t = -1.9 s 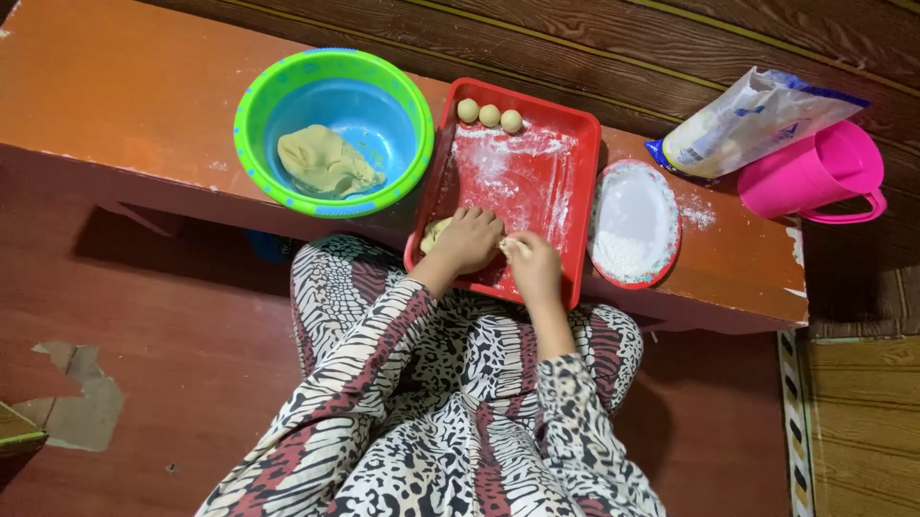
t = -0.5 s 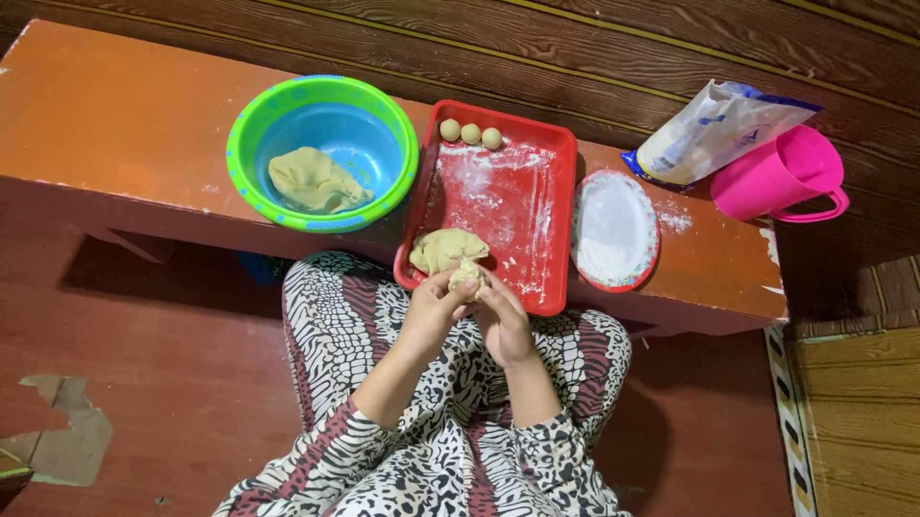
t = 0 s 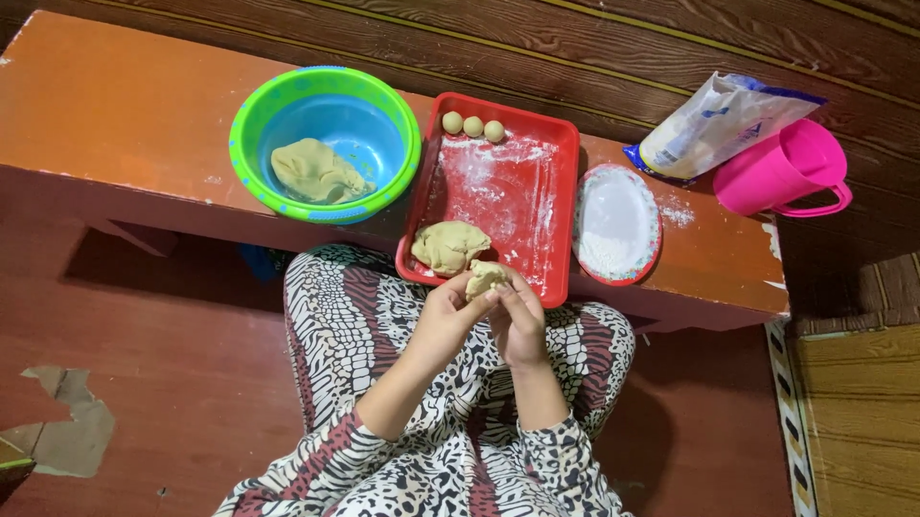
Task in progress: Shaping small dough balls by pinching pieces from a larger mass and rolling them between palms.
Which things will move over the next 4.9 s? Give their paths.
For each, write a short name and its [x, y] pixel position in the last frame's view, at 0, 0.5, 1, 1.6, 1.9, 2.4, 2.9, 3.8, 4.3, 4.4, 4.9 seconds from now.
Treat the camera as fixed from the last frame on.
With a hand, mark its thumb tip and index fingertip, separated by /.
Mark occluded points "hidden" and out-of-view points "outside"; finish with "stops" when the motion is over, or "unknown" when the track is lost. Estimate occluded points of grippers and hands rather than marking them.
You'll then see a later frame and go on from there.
small dough ball: [486, 279] [487, 281] [480, 286] [482, 287] [487, 288] [480, 286] [496, 289] [480, 284] [504, 291] [508, 297] [481, 291]
left hand: [494, 293]/[495, 271] [485, 292]/[491, 278] [471, 260]/[491, 271] [484, 282]/[492, 271] [481, 290]/[495, 271] [475, 264]/[489, 262] [491, 282]/[505, 270] [469, 261]/[491, 251] [496, 281]/[521, 269] [497, 283]/[520, 267] [465, 264]/[503, 252]
right hand: [504, 283]/[486, 263] [512, 273]/[482, 255] [488, 283]/[485, 258] [491, 283]/[482, 257] [495, 283]/[480, 259] [494, 298]/[483, 249] [500, 287]/[500, 263] [474, 295]/[483, 239] [495, 291]/[504, 263] [499, 297]/[508, 265] [499, 287]/[477, 259]

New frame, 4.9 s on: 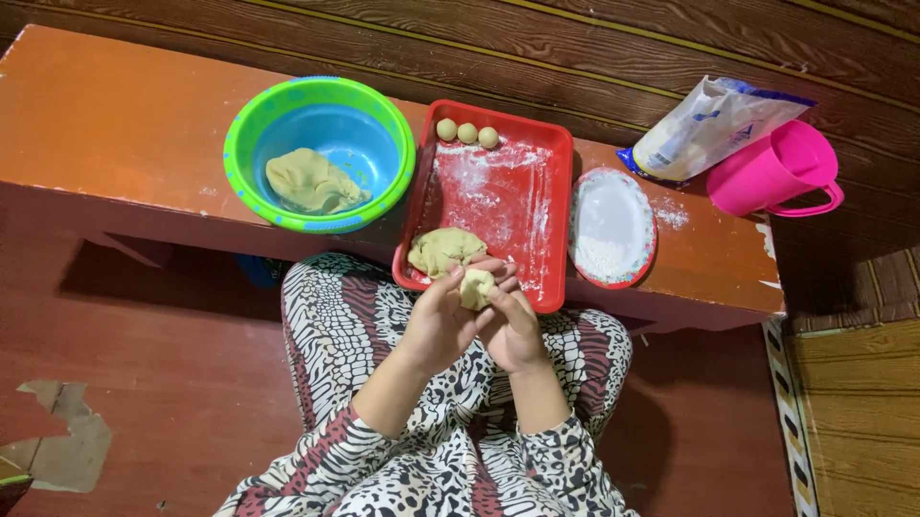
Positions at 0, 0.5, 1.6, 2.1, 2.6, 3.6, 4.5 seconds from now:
small dough ball: [476, 289] [487, 283] [497, 290] [481, 285] [490, 290] [482, 293] [480, 288]
left hand: [459, 262]/[497, 250] [463, 262]/[499, 248] [497, 293]/[511, 271] [474, 276]/[493, 261] [491, 290]/[503, 269] [473, 271]/[494, 263] [453, 257]/[497, 255]
right hand: [493, 285]/[472, 257] [473, 318]/[498, 245] [503, 286]/[500, 268] [500, 287]/[485, 258] [493, 284]/[498, 264] [501, 280]/[473, 257] [472, 311]/[478, 264]

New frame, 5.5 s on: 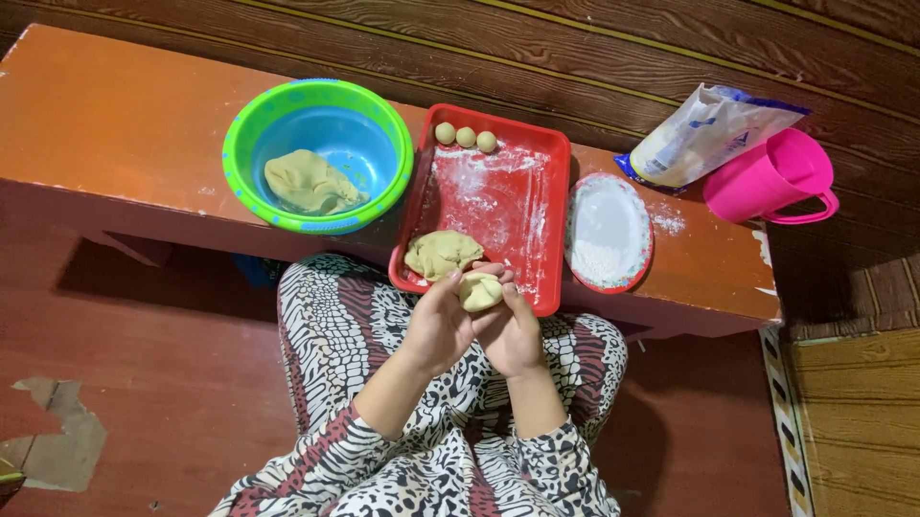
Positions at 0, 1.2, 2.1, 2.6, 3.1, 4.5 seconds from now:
small dough ball: [480, 292] [476, 299] [478, 313] [487, 288] [472, 308] hidden
left hand: [454, 265]/[495, 262] [477, 290]/[489, 266] [479, 285]/[498, 279] [456, 270]/[500, 261] [447, 260]/[468, 285] [480, 283]/[481, 226]
right hand: [508, 281]/[476, 260] [498, 275]/[470, 259] [478, 298]/[477, 269] [480, 289]/[486, 260] [467, 322]/[460, 268] [546, 313]/[561, 234]

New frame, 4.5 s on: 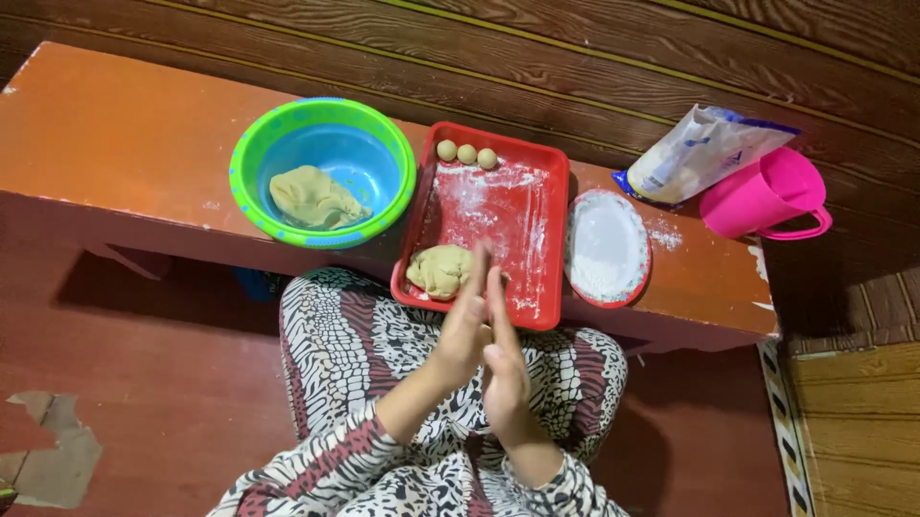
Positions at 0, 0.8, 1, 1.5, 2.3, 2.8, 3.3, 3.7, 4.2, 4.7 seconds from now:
small dough ball: hidden hidden [537, 364] [512, 360] [474, 355] [500, 362] [525, 369] [483, 364] [475, 341] [491, 338]
left hand: [480, 294]/[481, 237] [497, 317]/[492, 233] [541, 370]/[541, 288] [521, 367]/[539, 308] [478, 331]/[488, 256] [505, 388]/[508, 294] [506, 391]/[536, 338] [483, 332]/[485, 269] [479, 298]/[466, 236] [481, 325]/[493, 247]
right hand: [546, 323]/[560, 246] [503, 356]/[498, 295] [614, 365]/[613, 261] [569, 307]/[573, 240] [508, 368]/[522, 297] [485, 392]/[506, 347] [572, 335]/[596, 271] [527, 390]/[507, 307] [476, 357]/[484, 299] [492, 335]/[481, 294]

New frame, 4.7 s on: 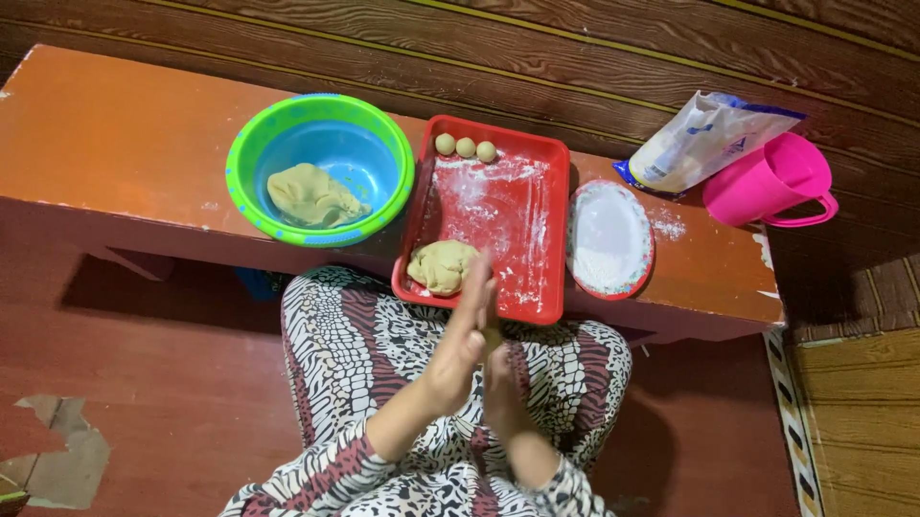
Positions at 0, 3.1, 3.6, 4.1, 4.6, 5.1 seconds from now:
small dough ball: [490, 342] [511, 287] [520, 263] [540, 266] [496, 297] [501, 301]
right hand: [492, 338]/[480, 296] [529, 271]/[506, 278] [522, 274]/[529, 253] [563, 248]/[534, 256] [505, 287]/[510, 247] [501, 271]/[512, 220]

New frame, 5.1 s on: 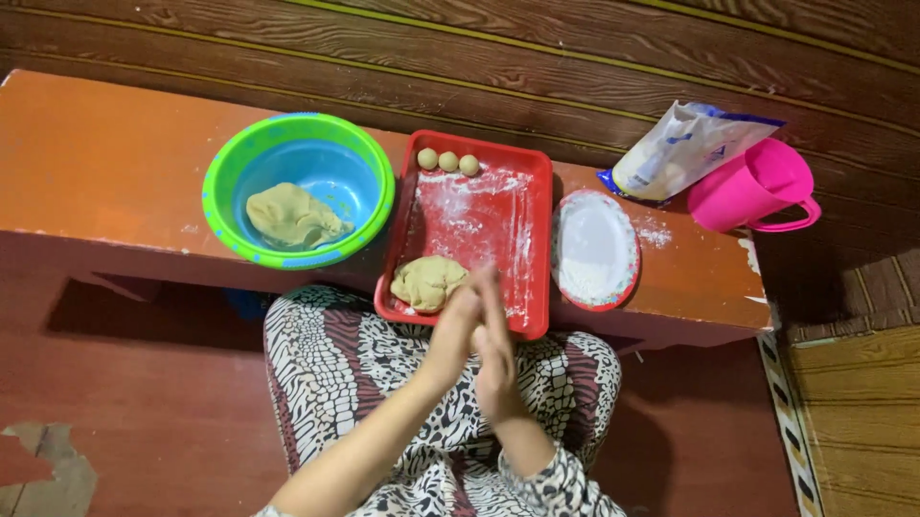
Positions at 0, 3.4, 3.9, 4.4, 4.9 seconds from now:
small dough ball: [474, 343] [444, 277] [449, 276] [458, 301] [466, 335]
left hand: [466, 296]/[474, 262] [438, 258]/[456, 265] [433, 254]/[464, 264] [459, 287]/[481, 264] [459, 299]/[457, 253]

